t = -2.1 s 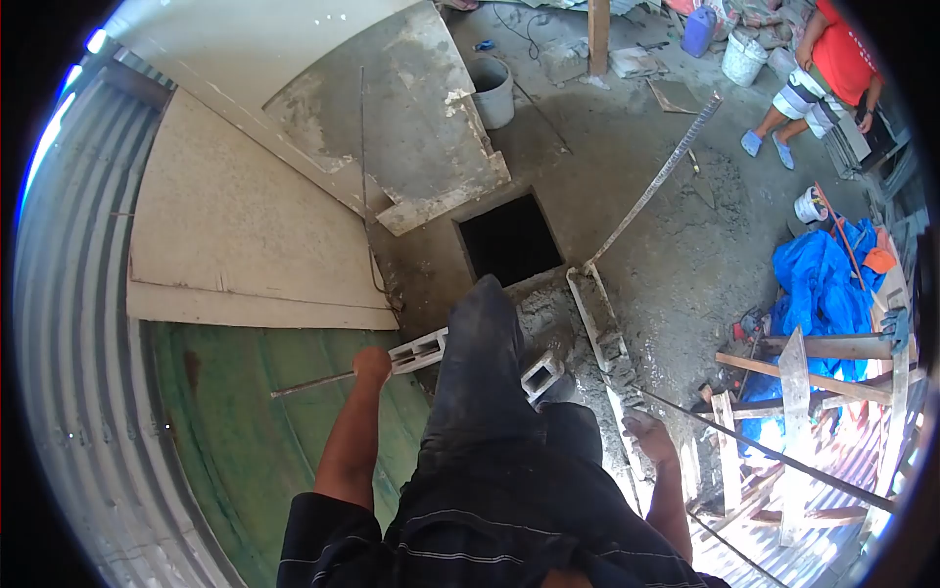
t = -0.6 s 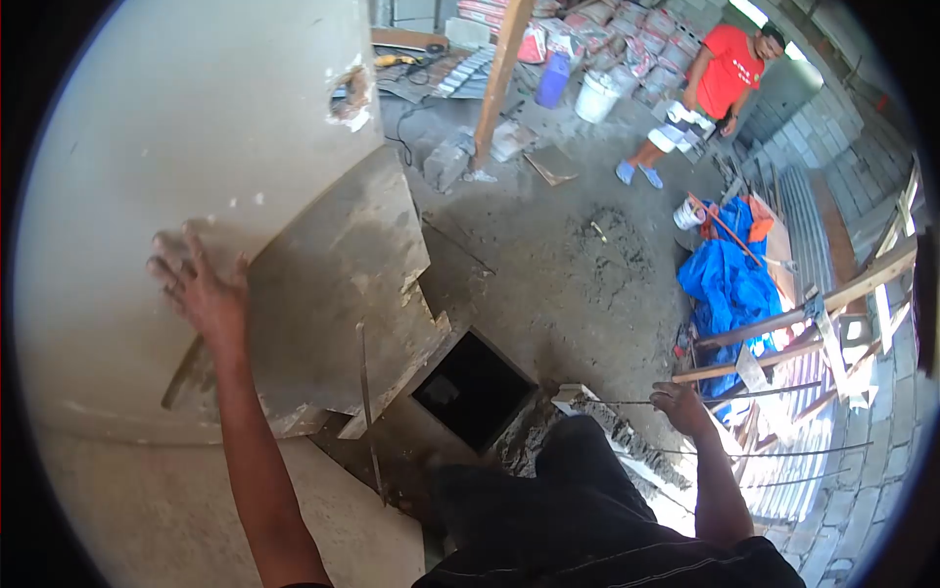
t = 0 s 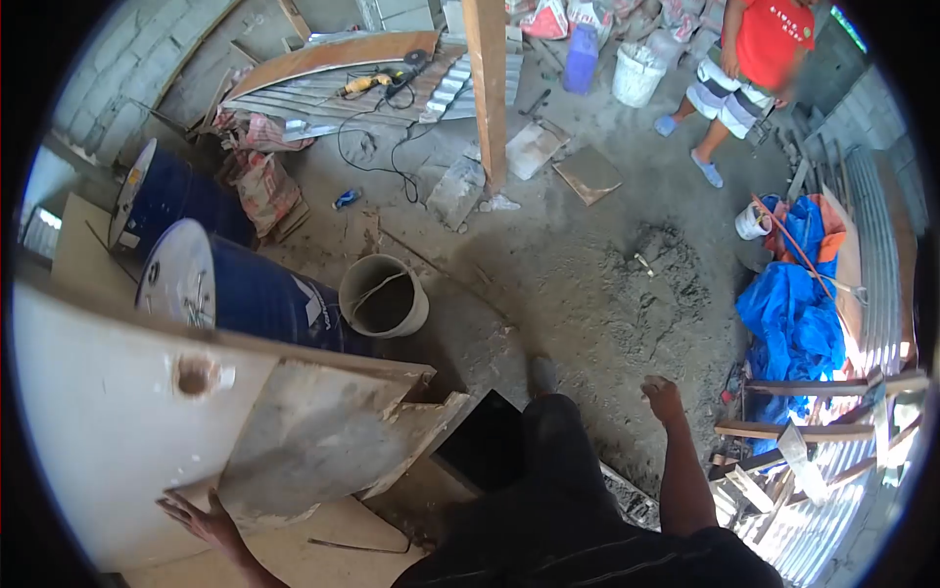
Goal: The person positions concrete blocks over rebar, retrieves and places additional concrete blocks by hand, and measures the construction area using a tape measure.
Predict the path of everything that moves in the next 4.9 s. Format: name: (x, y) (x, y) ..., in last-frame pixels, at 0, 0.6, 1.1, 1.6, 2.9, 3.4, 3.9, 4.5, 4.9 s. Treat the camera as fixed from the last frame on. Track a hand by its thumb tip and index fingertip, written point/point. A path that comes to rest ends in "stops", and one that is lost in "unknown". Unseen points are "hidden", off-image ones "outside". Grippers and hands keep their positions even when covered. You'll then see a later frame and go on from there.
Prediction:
short two-cell concrete block: (535, 147) (535, 147) (535, 147) (535, 147) hidden (558, 163) (568, 118) (587, 86) (550, 86)
left hand: (202, 489)/(164, 488) (384, 232)/(334, 221) (200, 115)/(195, 120) outside (563, 150)/(568, 150) (501, 116)/(506, 120) outside (609, 76)/(596, 87) (575, 75)/(561, 79)
right hand: (643, 395)/(644, 387) (679, 209)/(674, 210) (651, 160)/(652, 167) (624, 89)/(624, 94) (521, 122)/(512, 121) (562, 145)/(559, 147) (577, 94)/(575, 98) (605, 53)/(603, 59) (560, 44)/(559, 50)

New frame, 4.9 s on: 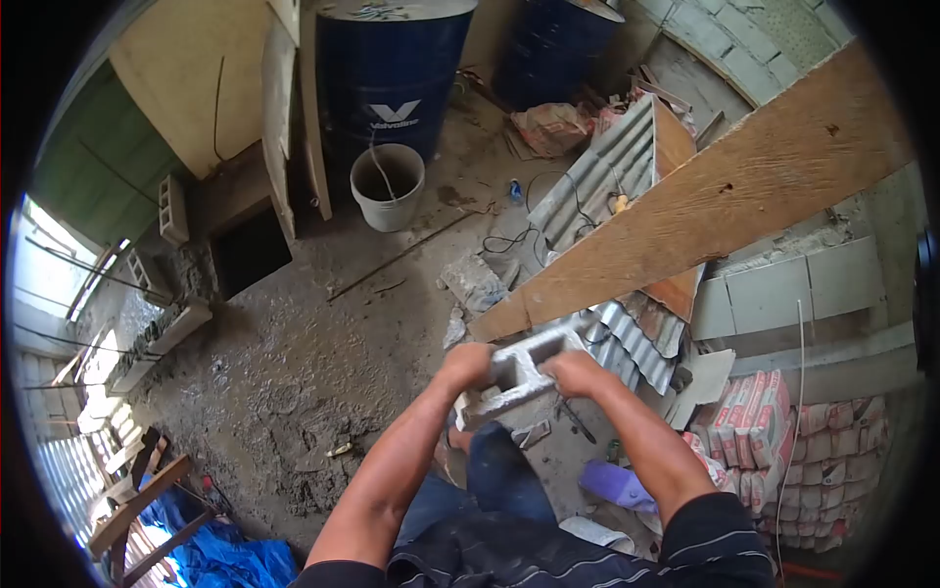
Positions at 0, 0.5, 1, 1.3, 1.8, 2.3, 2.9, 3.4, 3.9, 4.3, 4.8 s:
short two-cell concrete block: (520, 373) (500, 369) (434, 329) (358, 350) (267, 321) (235, 256) (201, 270) (174, 252) (166, 240) (173, 266) (180, 273)
left hand: (490, 378)/(494, 362) (471, 352)/(475, 345) (397, 334)/(399, 319) (308, 366)/(310, 355) (231, 336)/(228, 330) (203, 262)/(203, 263) (170, 246)/(174, 259) (163, 238)/(165, 243) (161, 233)/(162, 236) (166, 264)/(170, 262) (174, 266)/(174, 270)
right hand: (558, 382)/(548, 377) (535, 379)/(526, 375) (463, 332)/(458, 331) (371, 341)/(361, 343) (273, 305)/(262, 304) (223, 252)/(236, 265) (189, 272)/(194, 269) (167, 243)/(174, 235) (274, 344)/(293, 341) (253, 310)/(265, 309) (251, 289)/(260, 288)

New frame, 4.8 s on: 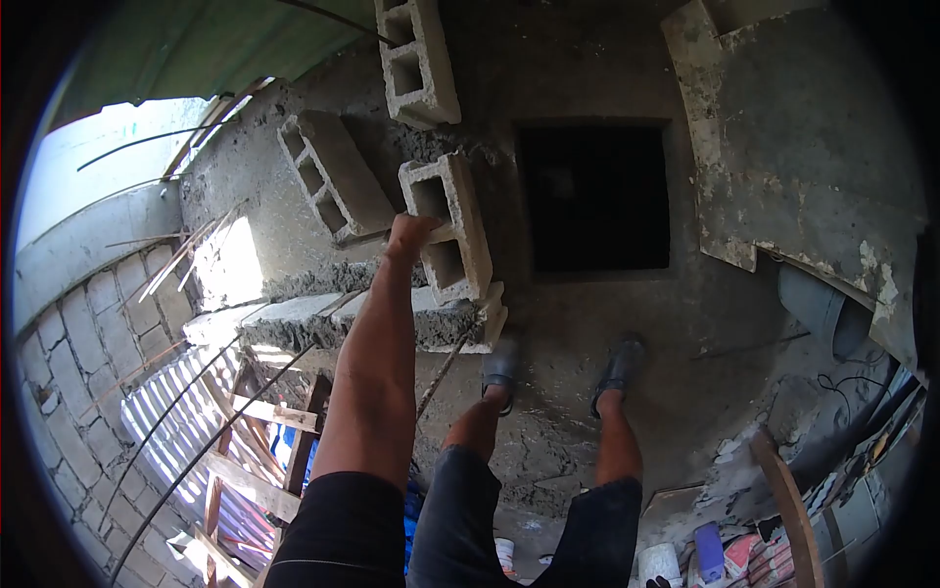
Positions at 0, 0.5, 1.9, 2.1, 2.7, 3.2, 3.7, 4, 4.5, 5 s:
left hand: (440, 224)/(435, 226) (437, 227)/(432, 231) (436, 210)/(429, 208) (430, 209)/(420, 206) (429, 211)/(408, 213) (555, 503)/(535, 467) (387, 581)/(368, 554) (382, 554)/(375, 533) (356, 544)/(353, 533) (373, 559)/(371, 547)
right hand: (626, 346)/(637, 342) (626, 349)/(633, 340) (668, 541)/(671, 531) (672, 538)/(673, 529) (671, 531)/(672, 523) (703, 532)/(707, 516) (752, 558)/(759, 536) outside outside outside

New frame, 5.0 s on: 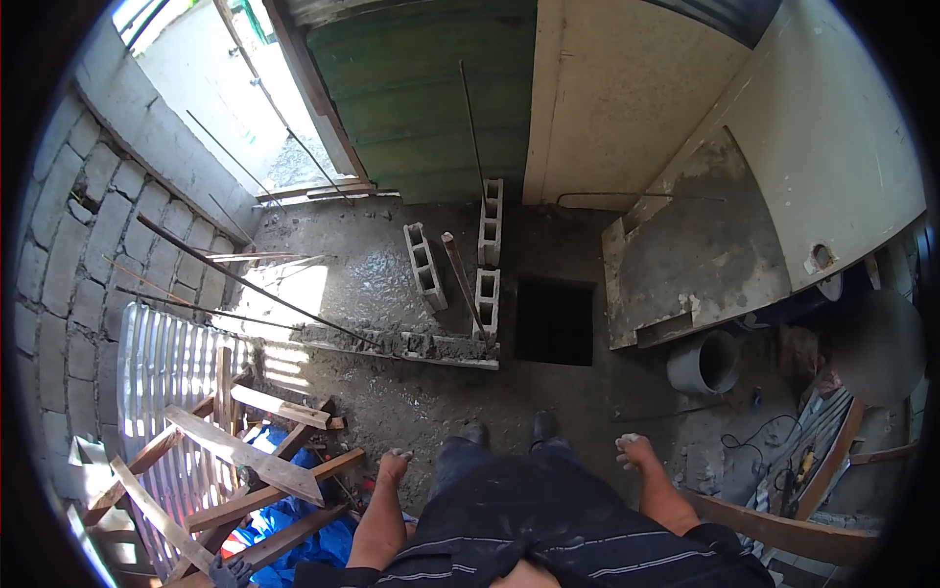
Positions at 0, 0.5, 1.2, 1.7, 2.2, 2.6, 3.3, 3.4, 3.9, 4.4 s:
left hand: (410, 453)/(406, 450) (422, 469)/(415, 470) (448, 433)/(438, 429) (570, 482)/(564, 474) (614, 476)/(605, 480) (616, 474)/(605, 483) (584, 447)/(577, 458) (573, 440)/(565, 450) (546, 383)/(539, 387) (508, 281)/(501, 288)
right hand: (617, 443)/(622, 438) (619, 433)/(617, 431) (646, 408)/(648, 403) (669, 431)/(663, 426) (698, 432)/(690, 429) (694, 419)/(687, 418) (676, 393)/(675, 393) (667, 387)/(666, 386) (629, 309)/(630, 308) (539, 195)/(543, 199)

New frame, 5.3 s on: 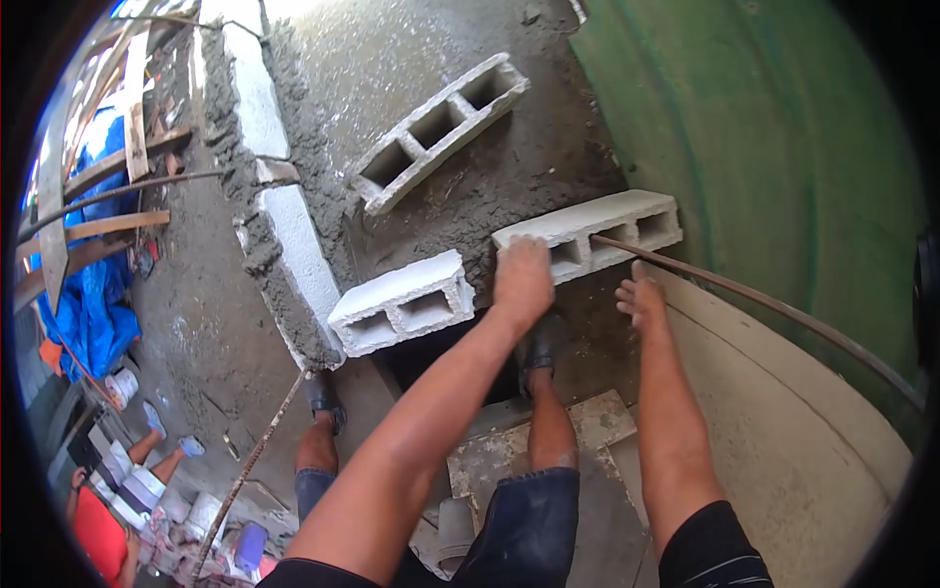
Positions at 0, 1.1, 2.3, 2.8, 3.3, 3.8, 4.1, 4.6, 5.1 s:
three-cell concrete block: (590, 237) (573, 246) stops
left hand: (545, 274)/(538, 241) (521, 250)/(523, 250) (378, 321)/(358, 289) (349, 343)/(323, 330) (353, 333)/(325, 317) (517, 313)/(506, 248) (522, 295)/(524, 239) (510, 284)/(518, 239) (503, 286)/(513, 239)
right hand: (635, 265)/(630, 274) (585, 255)/(587, 253) (544, 297)/(539, 306) (436, 326)/(458, 322) (450, 316)/(460, 321) (608, 263)/(608, 271) (591, 248)/(590, 249) (586, 250)/(590, 248) (584, 252)/(586, 252)

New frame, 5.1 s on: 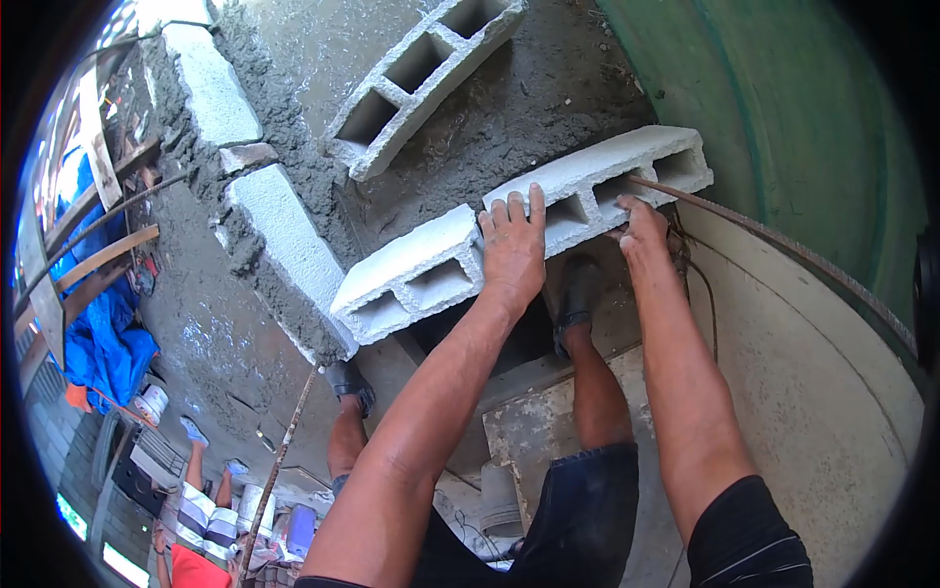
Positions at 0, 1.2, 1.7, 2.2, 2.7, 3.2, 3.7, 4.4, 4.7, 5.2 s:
left hand: (527, 246)/(533, 188) (533, 250)/(536, 182) (445, 343)/(388, 318) (344, 320)/(309, 302) (370, 321)/(363, 267) (362, 297)/(383, 261) (358, 292)/(384, 258) (359, 487)/(333, 451) outside/(201, 586) outside
right hand: (619, 196)/(622, 195) (620, 190)/(619, 193) (624, 209)/(610, 218) (457, 299)/(468, 296) (453, 281)/(451, 296) (453, 285)/(454, 295) (452, 280)/(453, 292) (445, 305)/(455, 318) (484, 389)/(488, 395) outside

